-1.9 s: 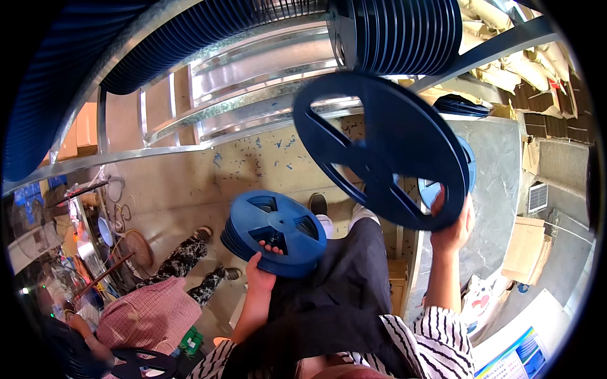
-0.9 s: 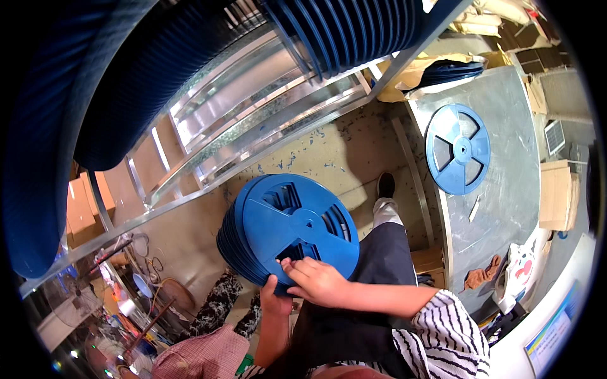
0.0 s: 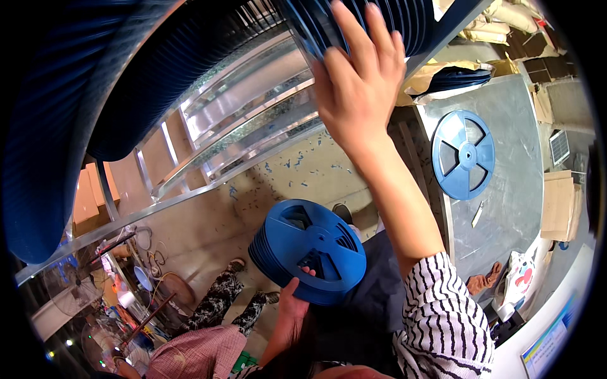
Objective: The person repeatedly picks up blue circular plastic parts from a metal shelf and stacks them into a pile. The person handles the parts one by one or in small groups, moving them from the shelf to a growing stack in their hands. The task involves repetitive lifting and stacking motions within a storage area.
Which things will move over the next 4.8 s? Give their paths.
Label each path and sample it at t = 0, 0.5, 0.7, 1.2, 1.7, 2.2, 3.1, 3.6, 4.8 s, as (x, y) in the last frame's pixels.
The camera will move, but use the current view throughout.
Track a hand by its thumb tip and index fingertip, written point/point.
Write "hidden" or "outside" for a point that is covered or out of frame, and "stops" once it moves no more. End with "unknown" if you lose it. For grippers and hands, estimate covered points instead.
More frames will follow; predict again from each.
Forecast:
blue plastic reel: hidden hidden hidden hidden (319, 236) (329, 239) (315, 51) (298, 40) (298, 40)
right hand: (321, 61)/(329, 56) (334, 42)/(339, 45) (341, 58)/(346, 60) (299, 27)/outside (331, 289)/(328, 268) (343, 276)/(344, 265) (338, 86)/(335, 84) (301, 94)/(307, 66) (326, 244)/(321, 222)

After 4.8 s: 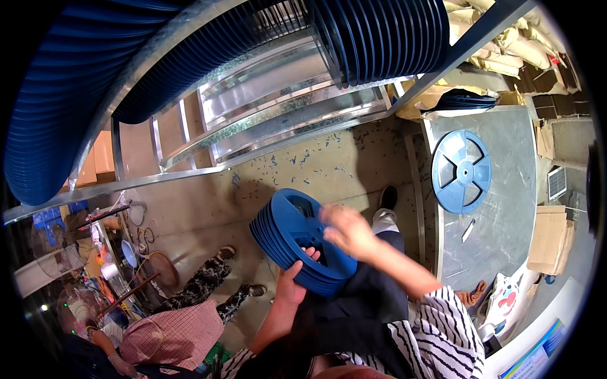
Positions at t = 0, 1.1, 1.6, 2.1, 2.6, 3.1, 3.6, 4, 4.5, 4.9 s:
blue plastic reel: (313, 232) (342, 60) (321, 45) (324, 45) (324, 45) (324, 45) hidden hidden hidden hidden
blue plastic reel: hidden hidden hidden hidden (306, 229) (333, 193) (335, 62) (317, 49) stops
right hand: (326, 230)/(324, 208) (370, 103)/(355, 98) (331, 62)/(316, 43) (338, 55)/(332, 33) (319, 275)/(317, 254) (371, 235)/(360, 230) (362, 91)/(349, 88) (323, 64)/(330, 48) (333, 115)/(334, 93) (314, 269)/(313, 257)

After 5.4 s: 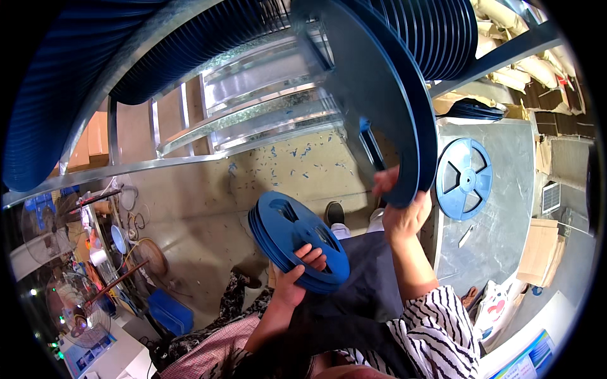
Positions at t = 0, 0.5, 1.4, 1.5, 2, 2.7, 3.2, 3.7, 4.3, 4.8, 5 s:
thick stack of blue plastic reels: (299, 242) (298, 241) (293, 239) (294, 240) (297, 245) (290, 239) (290, 234) (294, 241) (291, 240) (286, 227) (289, 220)
blue plastic reel: (375, 99) (339, 45) (328, 46) (328, 46) hidden hidden hidden hidden hidden hidden hidden
blue plastic reel: hidden (304, 237) (326, 161) (337, 149) (354, 57) (323, 44) (323, 44) hidden hidden hidden hidden
blue plastic reel: hidden hidden hidden hidden hidden (296, 235) (297, 227) (351, 91) (330, 47) (318, 47) (318, 47)
left hand: (302, 268)/(308, 245) (302, 268)/(309, 248) (301, 267)/(307, 247) (301, 268)/(308, 248) (307, 271)/(314, 254) (301, 261)/(306, 239) (308, 259)/(307, 233) (311, 266)/(314, 245) (307, 267)/(312, 245) (303, 252)/(292, 228) (307, 258)/(300, 228)
right hand: (423, 196)/(390, 171) (350, 63)/(365, 47) (380, 232)/(355, 221) (386, 225)/(358, 212) (383, 102)/(359, 90) (321, 188)/(320, 168) (321, 251)/(320, 244) (398, 171)/(377, 161) (339, 64)/(352, 57) (307, 272)/(304, 254) (318, 263)/(318, 252)

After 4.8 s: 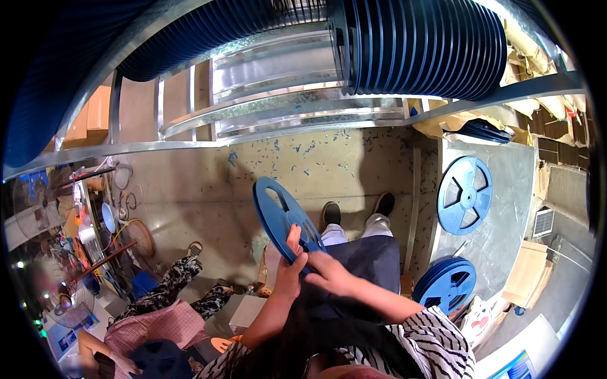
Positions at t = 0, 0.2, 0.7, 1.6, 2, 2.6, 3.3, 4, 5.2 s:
thick stack of blue plastic reels: (289, 227) (294, 221) (382, 90) (345, 45) hidden hidden hidden hidden hidden
blue plastic reel: (466, 195) (466, 195) (466, 195) (466, 195) (466, 195) (465, 197) (398, 212) (333, 132) (327, 48)
left hand: (306, 255)/(294, 228) (311, 261)/(304, 229) (310, 276)/(311, 264) (305, 277)/(305, 265) (304, 268)/(305, 258) (332, 267)/(329, 256) (331, 273)/(331, 257) (311, 279)/(312, 268) (309, 277)/(310, 267)
right hand: (306, 274)/(304, 255) (320, 267)/(320, 255) (411, 179)/(391, 157) (350, 70)/(364, 53) (405, 211)/(417, 197) (427, 204)/(439, 193) (426, 252)/(419, 240) (369, 194)/(373, 172) (351, 60)/(364, 40)

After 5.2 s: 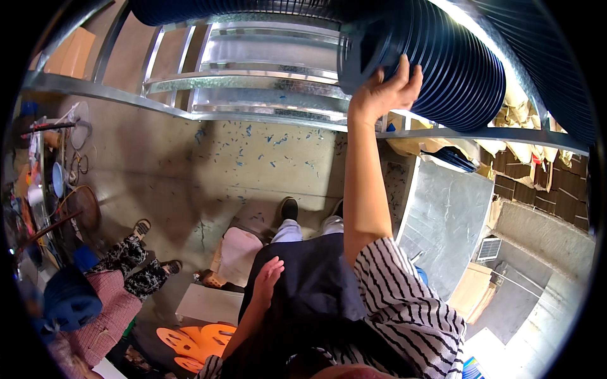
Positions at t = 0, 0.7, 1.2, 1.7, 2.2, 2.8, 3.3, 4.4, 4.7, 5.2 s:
blue plastic reel: (370, 52) (369, 49) (379, 48) (315, 230) (300, 117) (354, 44) (365, 49) hidden hidden hidden
left hand: (277, 269)/(277, 259) (274, 266)/(274, 257) (274, 262)/(274, 250) (241, 248)/(225, 205) (255, 185)/(253, 168) (342, 72)/(336, 55) (368, 53)/(358, 46) (291, 201)/(281, 186) (309, 242)/(305, 231) (346, 266)/(344, 255)
right hand: (382, 69)/(404, 59) (361, 100)/(381, 83) (372, 74)/(383, 74) (359, 228)/(365, 232) (338, 192)/(373, 154) (338, 231)/(349, 210) (334, 231)/(340, 212) (347, 248)/(352, 240) (366, 279)/(380, 279) (355, 273)/(363, 265)

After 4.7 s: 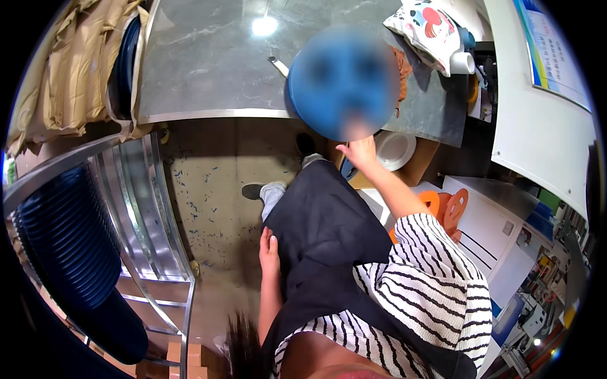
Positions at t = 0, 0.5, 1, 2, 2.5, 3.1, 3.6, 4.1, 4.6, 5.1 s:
short stack of blue plastic reels: (342, 83) (344, 83) (339, 153) outside outside outside outside (165, 355) (148, 358) outside
blue plastic reel: hidden hidden hidden hidden hidden hidden (172, 346) (153, 47) (113, 46) (107, 87)
left hand: (270, 236)/(263, 228) (299, 205)/(289, 196) (351, 186)/(334, 151) (235, 342)/(224, 332) (209, 368)/(196, 358) (240, 364)/(227, 353) (213, 364)/(201, 353) (188, 357)/(181, 343) (182, 365)/(176, 351) (169, 372)/(153, 361)
right hand: (337, 151)/(343, 129) (335, 145)/(328, 129) (367, 155)/(353, 150) (227, 315)/(193, 321) (213, 299)/(206, 276) (100, 295)/(94, 295) (183, 237)/(175, 223) (237, 5)/(247, 5) (158, 13)/outside (192, 247)/(188, 234)

